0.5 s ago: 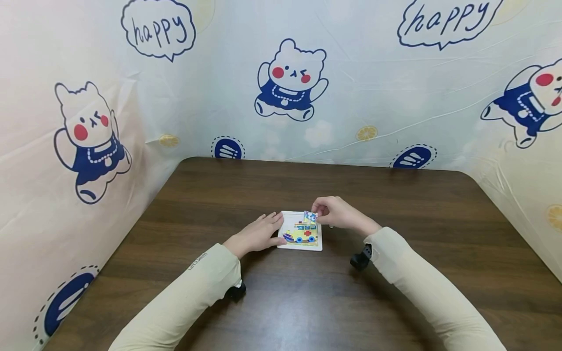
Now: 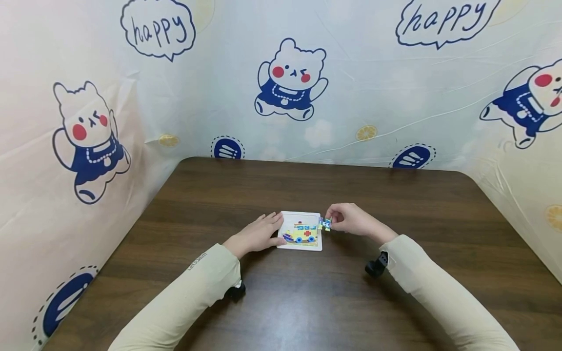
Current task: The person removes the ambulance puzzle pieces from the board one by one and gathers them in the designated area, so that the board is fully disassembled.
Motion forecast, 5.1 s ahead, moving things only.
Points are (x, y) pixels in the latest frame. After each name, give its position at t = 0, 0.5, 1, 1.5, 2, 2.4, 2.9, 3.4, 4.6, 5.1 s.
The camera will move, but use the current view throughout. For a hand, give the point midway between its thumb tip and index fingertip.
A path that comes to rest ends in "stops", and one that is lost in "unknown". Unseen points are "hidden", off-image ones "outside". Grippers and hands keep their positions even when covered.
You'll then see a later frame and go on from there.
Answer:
blue and white puzzle piece: (325, 224) (331, 231) (332, 233) stops
right hand: (321, 224) (328, 231) (328, 234) (328, 235) (329, 235) (326, 228) (311, 222) (297, 224) (292, 229) (294, 224)

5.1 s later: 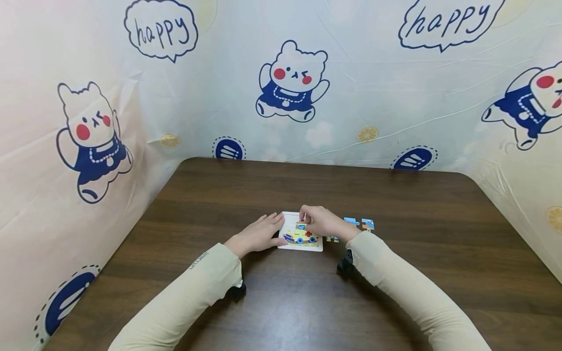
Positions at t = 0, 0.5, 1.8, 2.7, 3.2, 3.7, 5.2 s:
yellow puzzle piece with ambulance window: (300, 228) (302, 225) (331, 223) (351, 238) stops
right hand: (294, 225) (296, 223) (326, 221) (345, 234) (344, 234) (344, 231) (306, 233)

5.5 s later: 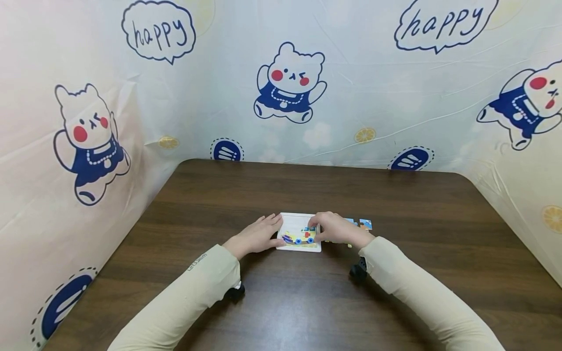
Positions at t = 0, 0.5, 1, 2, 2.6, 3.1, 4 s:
puzzle piece with red cross: (309, 231) (309, 230) (309, 229) (315, 224) (331, 221) (347, 223) (364, 238)
right hand: (302, 235) (300, 233) (300, 233) (309, 225) (324, 223) (340, 226) (358, 241)

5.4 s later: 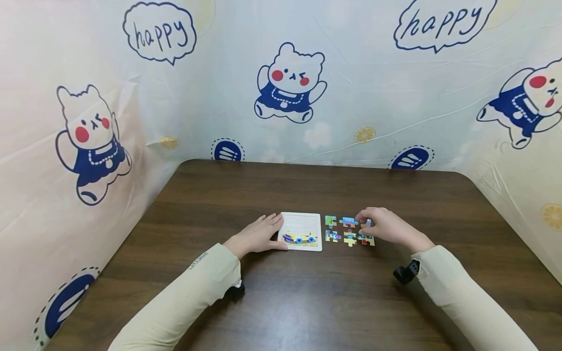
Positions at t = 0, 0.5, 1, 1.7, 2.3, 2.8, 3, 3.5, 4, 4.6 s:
yellow puzzle piece with dark blue stripe: (289, 239) (289, 239) (289, 239) (289, 239) (289, 237) (288, 237) (288, 236) (289, 234) (295, 231) (306, 231)
right hand: (350, 228) (328, 225) (304, 227) (284, 234) (280, 238) (281, 238) (280, 239) (281, 237) (287, 233) (298, 233)

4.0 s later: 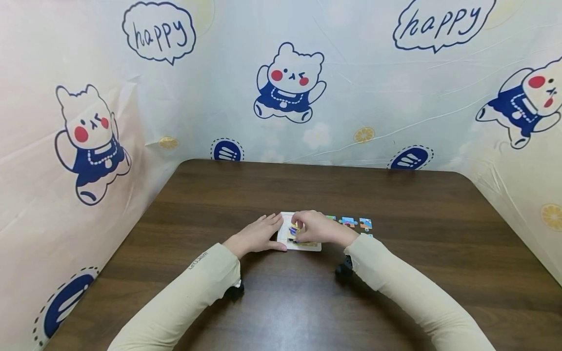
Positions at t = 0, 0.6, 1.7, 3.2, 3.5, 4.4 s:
yellow puzzle piece with dark blue stripe: (294, 231) (305, 231) (329, 244) (331, 253) stops
right hand: (287, 233) (298, 233) (322, 248) (321, 243) (313, 234) (294, 237)

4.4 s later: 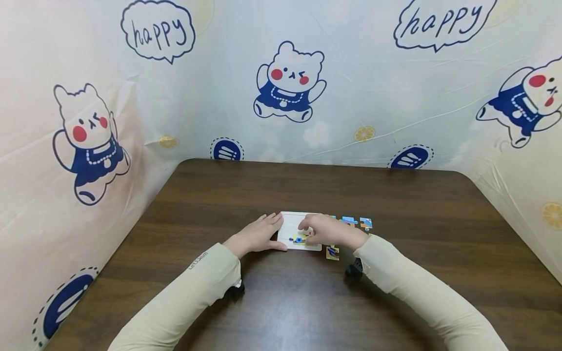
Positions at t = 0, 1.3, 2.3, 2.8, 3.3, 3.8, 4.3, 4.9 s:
yellow puzzle piece with blue wheel: (299, 240) (299, 238) (300, 235) (313, 231) (329, 234) (344, 246) (350, 253) (351, 255)
right hand: (294, 237) (291, 240) (293, 235) (305, 231) (322, 238) (336, 249) (343, 255) (343, 256)

